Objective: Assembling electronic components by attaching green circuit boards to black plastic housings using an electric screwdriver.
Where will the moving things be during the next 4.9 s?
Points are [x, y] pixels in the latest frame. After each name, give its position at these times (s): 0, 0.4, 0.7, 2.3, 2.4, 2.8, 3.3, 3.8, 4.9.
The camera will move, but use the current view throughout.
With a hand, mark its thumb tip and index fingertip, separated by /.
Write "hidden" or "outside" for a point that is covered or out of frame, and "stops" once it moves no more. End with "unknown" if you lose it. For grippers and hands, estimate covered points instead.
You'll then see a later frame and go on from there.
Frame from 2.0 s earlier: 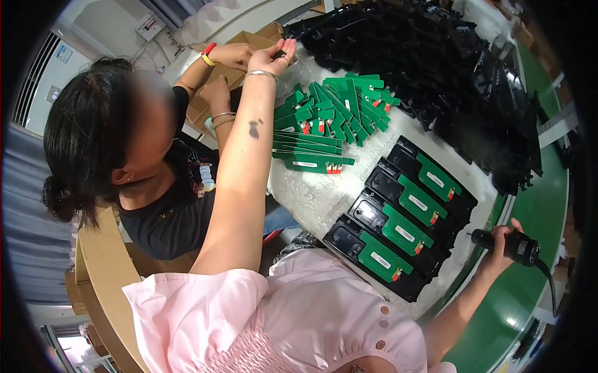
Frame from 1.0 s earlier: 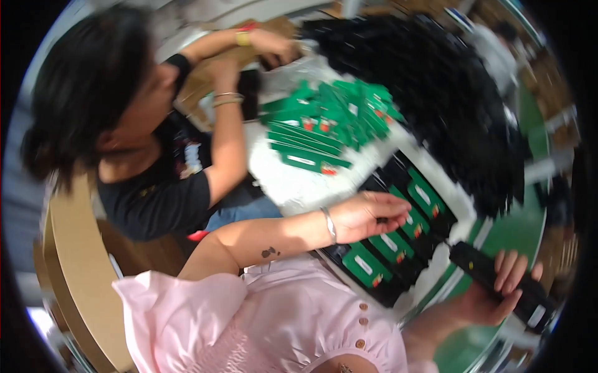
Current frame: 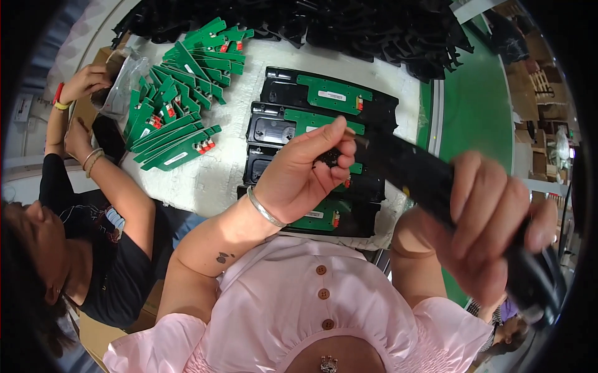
black electric screwdriver: [462, 207] [429, 54] [424, 55] hidden hidden [422, 166] [400, 39] [374, 19] [441, 95]
handful of small black screws: [329, 157] [327, 161] [322, 164] [301, 135] [303, 138] [300, 164] [318, 173] hidden [311, 124]
left hand: [333, 121]/[352, 133] [330, 134]/[353, 139] [332, 141]/[339, 149] [295, 98]/[304, 106] [296, 102]/[305, 112] [302, 129]/[316, 134] [324, 150]/[340, 156] [307, 122]/[317, 120] [310, 94]/[321, 95]
right hand: [486, 281]/[531, 247] [409, 43]/[411, 29] [403, 43]/[406, 31] unknown

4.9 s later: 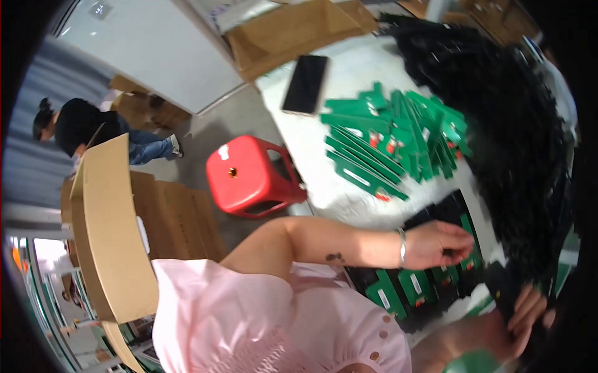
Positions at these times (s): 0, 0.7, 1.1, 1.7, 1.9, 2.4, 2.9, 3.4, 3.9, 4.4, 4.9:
black electric screwdriver: [516, 310] [514, 277] [528, 223] [524, 203] [524, 206] [531, 305] [542, 281] [531, 239] [530, 227] [519, 316] [531, 268]
handful of small black screws: [449, 253] [442, 260] [427, 273] [430, 256] [431, 250] [448, 248] [446, 269] [438, 265] [442, 256] [452, 263] [440, 277]
left hand: [467, 237]/[470, 242] [463, 239]/[463, 259] [445, 262]/[449, 273] [450, 250]/[454, 254] [450, 237]/[455, 240] [459, 229]/[463, 236] [466, 253]/[466, 270] [455, 258]/[457, 266] [459, 247]/[465, 249] [469, 248]/[470, 257] [458, 264]/[459, 277]
right hand: [528, 320]/[542, 313] [526, 288]/[537, 274] [524, 209]/[531, 196] [510, 189]/[515, 187] [511, 194]/[515, 187] [526, 315]/[551, 296] [533, 261]/[541, 252] [527, 223]/[533, 215] [522, 210]/[527, 206] [520, 338]/[539, 325] [530, 255]/[538, 246]

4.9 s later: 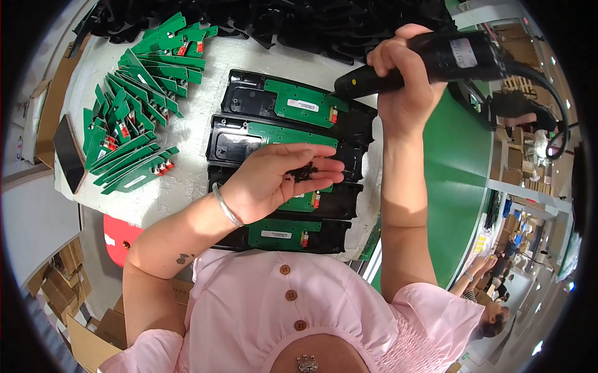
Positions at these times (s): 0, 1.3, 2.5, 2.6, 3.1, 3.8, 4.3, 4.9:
black electric screwdriver: [420, 63] [471, 197] [429, 75] [429, 74] [459, 194] [424, 107] [415, 89] [450, 215]
handful of small black screws: [302, 173] [306, 164] hidden hidden [301, 167] [308, 190] [303, 185] [296, 178]
left hand: [307, 143]/[331, 149] [316, 134]/[330, 134] [323, 162]/[334, 166] [320, 160]/[329, 161] [307, 136]/[321, 137] [318, 163]/[338, 173] [319, 173]/[328, 177] [298, 146]/[312, 150]
right hand: [399, 49]/[402, 30] [502, 235]/[533, 201] [407, 63]/[411, 54] [405, 61]/[409, 52] [486, 239]/[524, 201] [401, 92]/[411, 72] [383, 82]/[388, 69] [481, 271]/[520, 236]

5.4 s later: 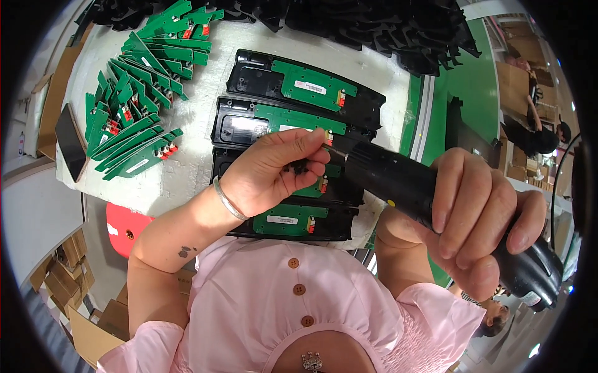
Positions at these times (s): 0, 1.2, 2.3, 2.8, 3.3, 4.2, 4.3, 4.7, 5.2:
black electric screwdriver: [453, 207] [400, 54] [378, 42] [356, 30] [424, 161] [387, 85] [385, 82] [357, 62] [409, 193]
handful of small black screws: [298, 167] hidden [287, 174] [285, 159] [282, 144] [290, 193] [289, 195] [280, 187] [268, 175]
left hand: [308, 130]/[321, 140] [296, 138]/[309, 134] [292, 147]/[315, 150] [284, 146]/[299, 139] [289, 112]/[305, 113] [294, 168]/[311, 176] [297, 170]/[311, 177] [291, 168]/[304, 165] [275, 144]/[291, 142]
right hand: [471, 275]/[516, 237] [361, 49]/[365, 32] [346, 32]/[345, 7] [311, 32]/[315, 16] [506, 194]/[525, 159] [353, 75]/[358, 43] [347, 73]/[350, 41] [307, 67]/[314, 42] [450, 281]/[505, 233]

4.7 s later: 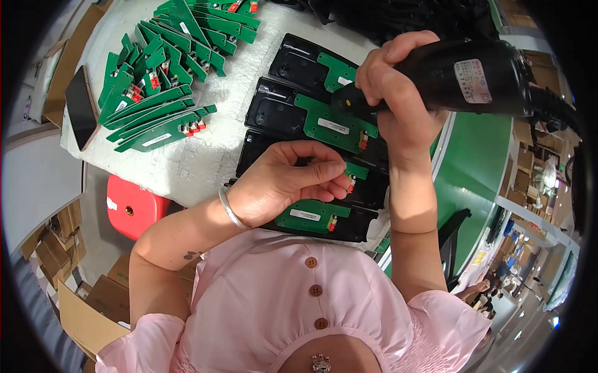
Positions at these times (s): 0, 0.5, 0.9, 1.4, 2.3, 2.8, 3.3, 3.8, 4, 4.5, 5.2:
black electric screwdriver: [432, 80] [469, 209] [464, 195] [437, 121] [462, 220] [441, 192] [383, 50] [419, 102] [456, 204] [440, 270] [430, 255]
handful of small black screws: [318, 182] [308, 169] [326, 174] hidden hidden [303, 179] hidden hidden hidden [319, 175] [317, 175]
left hand: [334, 165]/[344, 163] [321, 138]/[336, 139] [326, 136]/[354, 151] [338, 172]/[342, 182] [309, 142]/[325, 141] [303, 141]/[334, 158] [307, 170]/[328, 171] [308, 138]/[317, 132] [313, 125]/[326, 124] [336, 145]/[348, 152] [334, 141]/[346, 149]
right hand: [384, 71]/[394, 50] [492, 283]/[533, 249] [462, 220]/[502, 183] [388, 103]/[405, 77] [493, 288]/[531, 249] [449, 203]/[488, 154] [328, 51]/[339, 25] [418, 84]/[426, 66] [519, 221]/[534, 194] [501, 305]/[527, 286] [506, 309]/[527, 288]

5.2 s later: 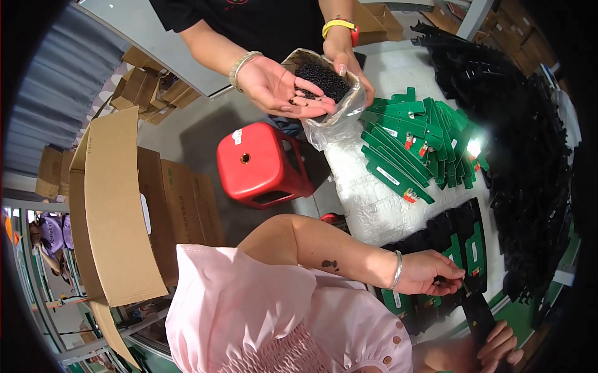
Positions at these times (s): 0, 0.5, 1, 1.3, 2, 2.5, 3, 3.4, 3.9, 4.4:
black electric screwdriver: [484, 328] [501, 305] [500, 290] [503, 281] [501, 325] [481, 359] [480, 346] [493, 312] [496, 303] [488, 341]
handful of small black screws: [439, 279] [410, 283] [411, 283] [418, 283] [426, 286] [431, 288] [434, 290] [421, 298] hidden hidden
left hand: [463, 269]/[461, 277] [429, 285]/[434, 292] [433, 274]/[433, 289] [436, 277]/[435, 285] [450, 262]/[451, 266] [452, 279]/[452, 286] [450, 277]/[450, 290] [436, 290]/[436, 298] [439, 287]/[437, 291] [447, 274]/[448, 279]
right hand: [502, 362]/[513, 355] [510, 301]/[525, 291] [500, 280]/[511, 266] [495, 268]/[507, 256] [505, 325]/[515, 323] outside outside/[496, 368] [495, 301]/[507, 294] [487, 285]/[500, 281] [491, 363]/[506, 359]

